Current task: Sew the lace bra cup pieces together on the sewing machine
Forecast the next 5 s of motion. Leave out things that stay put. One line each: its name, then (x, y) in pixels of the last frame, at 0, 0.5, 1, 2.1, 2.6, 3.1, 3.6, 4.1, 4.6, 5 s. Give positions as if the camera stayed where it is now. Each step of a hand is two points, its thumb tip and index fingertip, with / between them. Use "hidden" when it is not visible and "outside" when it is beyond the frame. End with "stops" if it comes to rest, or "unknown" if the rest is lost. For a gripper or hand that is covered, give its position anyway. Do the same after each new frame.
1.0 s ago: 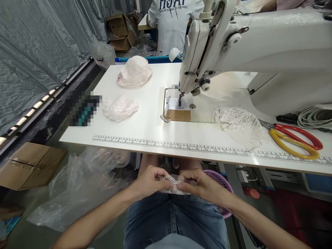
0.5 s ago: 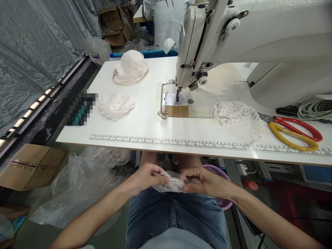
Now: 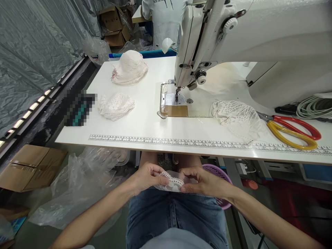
left hand: (173, 182)/(170, 181) (175, 186)/(174, 184) (174, 188)/(174, 180) (174, 180)/(175, 182) (174, 176)/(175, 179) (173, 176)/(175, 179) (176, 180)/(177, 175) (171, 178)/(165, 178) (168, 176)/(161, 176) (172, 179)/(170, 180)
right hand: (180, 189)/(184, 189) (177, 189)/(181, 188) (182, 187)/(190, 191) (177, 185)/(187, 187) (177, 178)/(176, 175) (182, 176)/(179, 182) (177, 176)/(178, 177) (181, 188)/(181, 184) (184, 188)/(182, 190) (181, 192)/(184, 191)

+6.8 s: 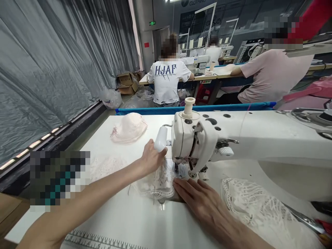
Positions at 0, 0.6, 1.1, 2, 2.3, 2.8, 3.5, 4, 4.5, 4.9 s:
pale pink lace bra cup piece: (157, 180) (155, 168) (156, 163) (160, 158) (162, 167) outside outside outside outside outside
left hand: (166, 163)/(167, 164) (172, 176)/(169, 176) (175, 178)/(176, 182) (173, 169)/(169, 174) (172, 160)/(169, 156) outside unknown
right hand: (187, 190)/(174, 188) (194, 193)/(177, 181) (193, 193)/(180, 189) (185, 193)/(178, 183) (187, 188)/(181, 185) outside unknown

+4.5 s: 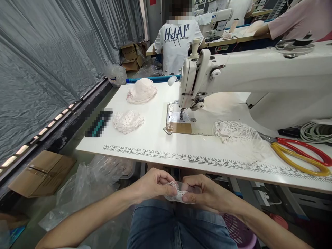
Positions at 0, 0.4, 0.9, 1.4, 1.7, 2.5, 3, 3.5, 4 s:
pale pink lace bra cup piece: (178, 192) (178, 194) (177, 194) (178, 193) (180, 196) (179, 196) (179, 200) (179, 203) (178, 208)
left hand: (181, 193)/(178, 189) (175, 190)/(172, 187) (173, 188)/(170, 185) (175, 195)/(174, 191) (181, 197)/(179, 194) (177, 193)/(176, 196) (176, 195)/(177, 197) (177, 198)/(177, 201) (176, 204)/(177, 207)
right hand: (181, 198)/(186, 200) (189, 207)/(191, 206) (184, 199)/(187, 203) (186, 202)/(188, 205) (182, 196)/(186, 199) (185, 184)/(190, 195) (187, 188)/(187, 195) (187, 190)/(189, 199) (182, 198)/(186, 203)

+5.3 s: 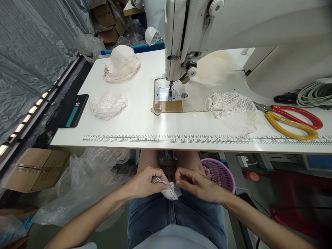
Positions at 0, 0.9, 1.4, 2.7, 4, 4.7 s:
pale pink lace bra cup piece: (171, 190) (170, 192) (171, 192) (173, 193) (179, 194) (176, 197)
left hand: (167, 186)/(169, 188) (167, 189)/(167, 191) (168, 189)/(170, 191) (170, 188)/(173, 193) (181, 190)/(179, 190) (177, 192)/(176, 195)
right hand: (176, 181)/(181, 186) (181, 179)/(183, 184) (178, 187)/(180, 192) (182, 184)/(186, 189) (188, 184)/(188, 189) (180, 184)/(182, 191)

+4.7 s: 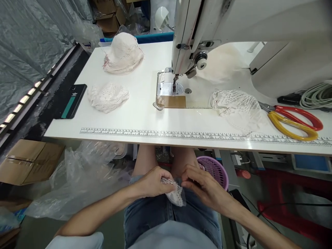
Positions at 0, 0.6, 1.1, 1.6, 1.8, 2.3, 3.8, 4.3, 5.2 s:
pale pink lace bra cup piece: (175, 192) (179, 182) (174, 175) (173, 175) (173, 175) (175, 174) (175, 175) (178, 181) (173, 177)
left hand: (176, 188)/(175, 191) (180, 180)/(177, 179) (174, 179)/(173, 173) (172, 173)/(172, 173) (172, 173)/(173, 172) (170, 174)/(168, 175) (169, 169)/(164, 171) (175, 174)/(176, 178) (164, 184)/(174, 183)
right hand: (181, 180)/(181, 187) (193, 183)/(187, 176) (176, 177)/(180, 182) (173, 173)/(175, 179) (172, 173)/(177, 181) (178, 177)/(182, 181) (182, 182)/(184, 185) (175, 177)/(178, 182) (184, 179)/(180, 180)

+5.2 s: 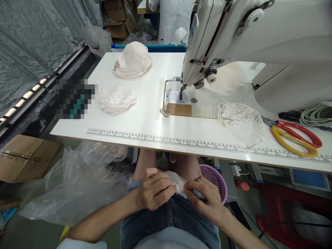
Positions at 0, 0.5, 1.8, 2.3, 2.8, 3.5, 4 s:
pale pink lace bra cup piece: (177, 184) (176, 186) (181, 191) (180, 190) (180, 185) (164, 122) (169, 107)
left hand: (168, 191)/(179, 191) (173, 193)/(173, 192) (179, 190)/(177, 190) (177, 182)/(177, 185) (175, 179)/(174, 181) (181, 109)/(175, 108) (179, 86)/(174, 92)
right hand: (189, 188)/(185, 189) (191, 193)/(184, 194) (182, 196)/(183, 198) (181, 190)/(188, 195) (179, 182)/(186, 189) (199, 108)/(186, 108) (196, 110)/(182, 108)

